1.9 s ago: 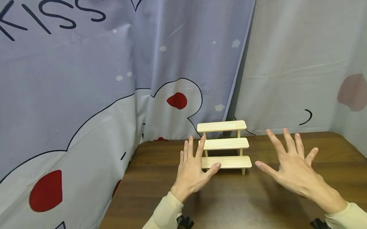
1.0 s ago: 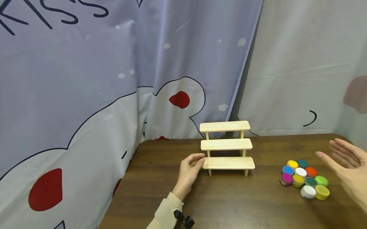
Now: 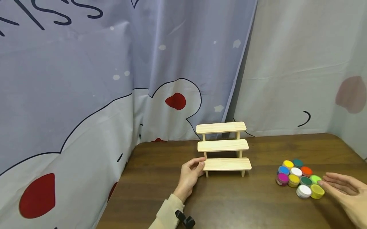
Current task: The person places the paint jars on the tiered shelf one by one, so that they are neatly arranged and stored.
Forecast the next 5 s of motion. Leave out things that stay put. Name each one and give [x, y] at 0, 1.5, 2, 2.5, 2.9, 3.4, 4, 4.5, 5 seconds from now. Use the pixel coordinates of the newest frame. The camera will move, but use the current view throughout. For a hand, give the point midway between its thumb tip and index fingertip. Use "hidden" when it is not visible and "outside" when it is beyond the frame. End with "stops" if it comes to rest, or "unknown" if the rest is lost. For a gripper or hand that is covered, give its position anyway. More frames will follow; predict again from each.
yellow paint jar: [317, 191] hidden hidden [315, 159] [298, 138] [273, 121] [247, 115] [225, 114] [210, 117]

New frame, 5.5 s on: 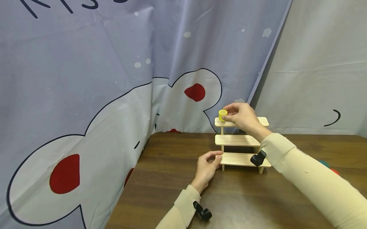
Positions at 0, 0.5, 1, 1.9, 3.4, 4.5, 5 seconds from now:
right hand: [220, 114] [218, 117] [218, 117] [219, 115] [287, 83] unknown

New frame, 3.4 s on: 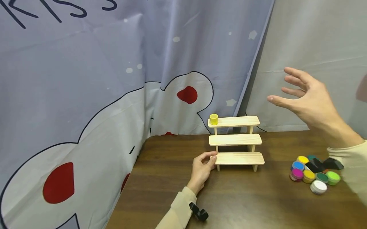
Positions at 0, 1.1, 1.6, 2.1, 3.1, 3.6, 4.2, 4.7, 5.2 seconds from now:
light green paint jar: [333, 178] [333, 178] [333, 178] [333, 178] [333, 178] [333, 178] [334, 178] [338, 159] [329, 139]

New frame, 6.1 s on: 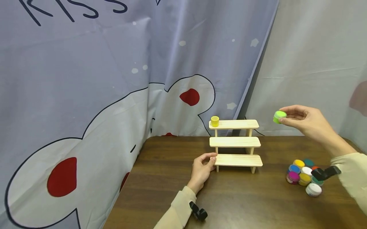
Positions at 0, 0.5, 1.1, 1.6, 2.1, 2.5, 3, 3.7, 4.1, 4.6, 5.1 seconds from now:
light green paint jar: [280, 117] [259, 114] [238, 116] [227, 119] stops
right hand: [275, 116] [255, 113] [234, 115] [224, 118] [222, 119] [222, 120] [222, 120] [222, 120] [224, 115] [239, 106] [266, 103]

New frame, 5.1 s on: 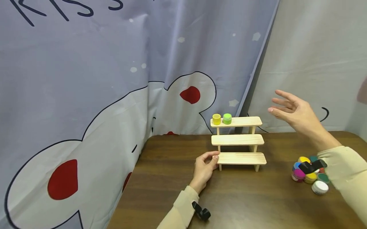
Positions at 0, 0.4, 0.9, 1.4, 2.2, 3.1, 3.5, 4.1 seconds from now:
right hand: [269, 100] [295, 105] [320, 127] [328, 150] [324, 177] [318, 185] stops

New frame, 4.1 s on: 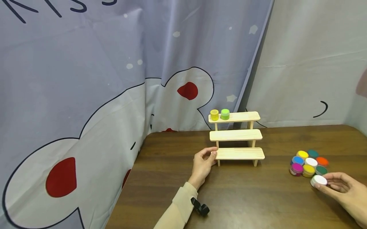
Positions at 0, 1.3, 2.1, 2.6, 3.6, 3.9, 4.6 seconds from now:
white paint jar: [319, 181] [322, 181] [315, 148] [292, 124] [242, 111] [238, 113] [238, 113]
right hand: [316, 179] [318, 179] [313, 145] [288, 124] [239, 110] [236, 112] [235, 114]

